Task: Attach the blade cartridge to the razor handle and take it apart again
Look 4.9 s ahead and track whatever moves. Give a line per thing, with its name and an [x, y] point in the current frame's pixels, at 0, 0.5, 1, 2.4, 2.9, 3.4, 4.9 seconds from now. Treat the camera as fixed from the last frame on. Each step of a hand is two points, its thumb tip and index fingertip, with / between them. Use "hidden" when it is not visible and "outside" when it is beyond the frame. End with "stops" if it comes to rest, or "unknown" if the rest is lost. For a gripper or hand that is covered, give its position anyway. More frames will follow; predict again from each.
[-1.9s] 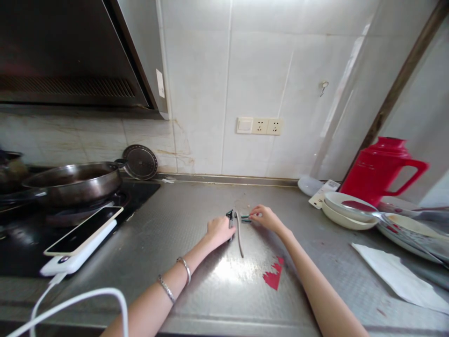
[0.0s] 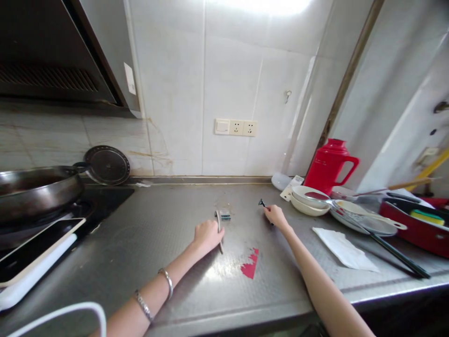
white toothbrush: [220, 230] [219, 231] [226, 216] [278, 214] [278, 214] [277, 215] [280, 219]
left hand: [222, 229]/[216, 233] [220, 232]/[217, 235] [226, 222]/[222, 226] [225, 221]/[222, 229] [225, 220]/[223, 229] [225, 220]/[223, 229] [225, 221]/[222, 211]
right hand: [264, 209]/[264, 215] [268, 212]/[269, 215] [234, 209]/[232, 209] [279, 215]/[277, 217] [278, 214]/[277, 215] [271, 221]/[271, 220] [273, 230]/[265, 224]

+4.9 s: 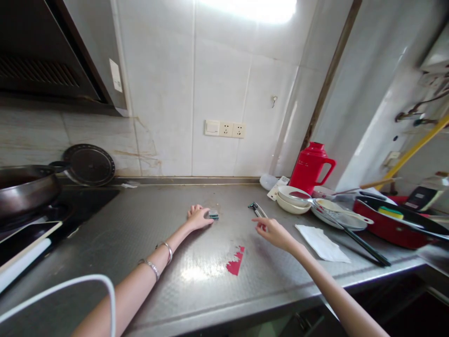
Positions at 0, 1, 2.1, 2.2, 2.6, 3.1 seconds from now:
clear case of spare cartridges: [213, 215] [232, 229] [270, 212] stops
left hand: [213, 221]/[210, 211] [231, 239]/[227, 221] [210, 221]/[209, 221] [210, 221]/[209, 221] [195, 215]/[197, 217] [157, 219]/[154, 212]
right hand: [258, 228]/[251, 222] [238, 239]/[230, 220] [275, 216]/[266, 202] [276, 216]/[266, 202] [263, 206]/[259, 200] [232, 216]/[228, 212]

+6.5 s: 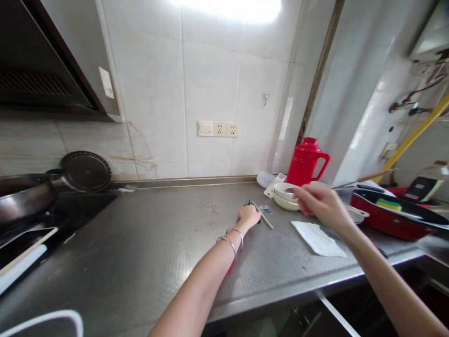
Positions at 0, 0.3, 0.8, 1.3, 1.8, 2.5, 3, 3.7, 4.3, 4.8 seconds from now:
black and silver razor handle: [253, 209] [251, 206] [240, 203] [194, 205] [181, 214] [183, 217] [183, 222] stops
white toothbrush: [263, 215] [263, 215] [261, 213] [233, 210] [195, 221] stops
clear case of spare cartridges: [266, 209] [266, 209] [266, 209] [266, 209] [266, 209] [266, 209] [267, 209] [266, 208] [210, 212] [207, 214]
razor blade cartridge: [248, 204] [247, 204] [240, 199] [194, 201] [179, 209] stops
left hand: [261, 211]/[254, 213] [261, 213]/[256, 214] [248, 210]/[244, 211] [199, 212]/[196, 216] [185, 221]/[181, 223] [186, 218]/[182, 224] [176, 208]/[174, 219] [174, 209]/[171, 219] stops

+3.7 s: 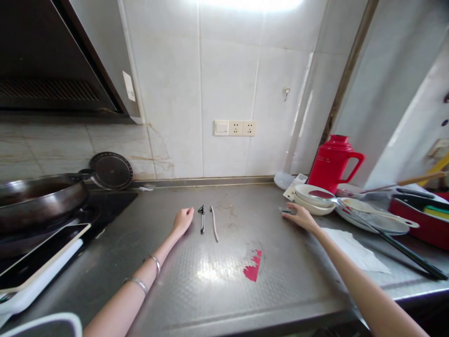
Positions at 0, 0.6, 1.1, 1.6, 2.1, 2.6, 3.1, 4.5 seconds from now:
black and silver razor handle: [203, 221] [203, 221] [203, 221] [203, 221] [203, 221] [203, 221] [203, 221] [188, 213]
clear case of spare cartridges: [288, 211] [228, 213] [224, 215] stops
left hand: [193, 209]/[191, 219] [191, 209]/[190, 220] [191, 209]/[191, 219] [190, 209]/[190, 216] [184, 215]/[183, 211] [184, 214]/[183, 211] [184, 214]/[183, 211] [193, 205]/[194, 210]
right hand: [283, 214]/[285, 205] [225, 219]/[226, 207] [219, 222]/[222, 209] [237, 209]/[236, 204] [243, 213]/[241, 209] stops

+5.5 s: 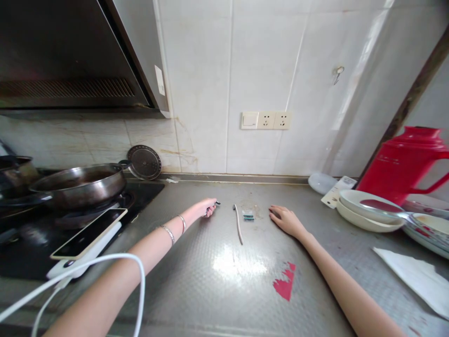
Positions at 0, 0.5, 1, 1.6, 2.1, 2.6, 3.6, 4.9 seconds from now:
black and silver razor handle: [210, 208] [213, 207] [217, 207] [221, 210] [224, 210] [227, 204] [233, 209] [236, 215]
white toothbrush: [238, 225] [238, 225] [238, 225] [238, 225] [238, 223] [262, 198] [258, 204] [257, 207]
razor blade cartridge: [218, 203] [225, 197] stops
left hand: [217, 200]/[216, 207] [221, 199]/[217, 207] [220, 198]/[225, 204] [226, 202]/[226, 206] [231, 205]/[229, 209] [232, 205]/[230, 206] [235, 212]/[236, 217] [240, 217]/[241, 222]
right hand: [271, 214]/[268, 210] [271, 214]/[268, 210] [271, 214]/[268, 210] [273, 207]/[272, 209] [237, 227]/[243, 231] [264, 204]/[262, 209] [262, 207]/[262, 212] [263, 207]/[262, 211]

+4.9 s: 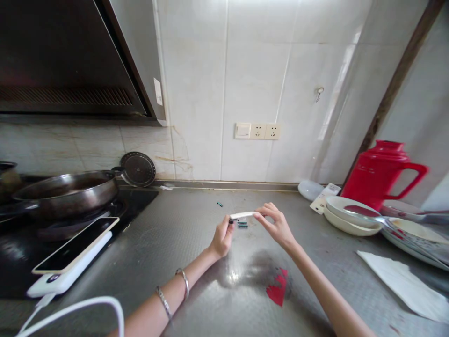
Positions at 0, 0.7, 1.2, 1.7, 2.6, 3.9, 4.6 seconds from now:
black and silver razor handle: [231, 222] [233, 224] [233, 225] [233, 223] [229, 212] stops
white toothbrush: [250, 213] [252, 215] [256, 220] [254, 219] [249, 225] [252, 229] [232, 244]
left hand: [235, 224]/[235, 229] [235, 227]/[237, 232] [236, 228]/[237, 231] [236, 227]/[236, 231] [227, 216]/[232, 215] [232, 222]/[235, 220] [232, 223]/[232, 221]
right hand: [256, 214]/[255, 217] [257, 217]/[255, 220] [257, 220]/[255, 224] [257, 220]/[256, 224] [251, 234]/[248, 220] [254, 244]/[253, 228] [236, 255]/[236, 238]

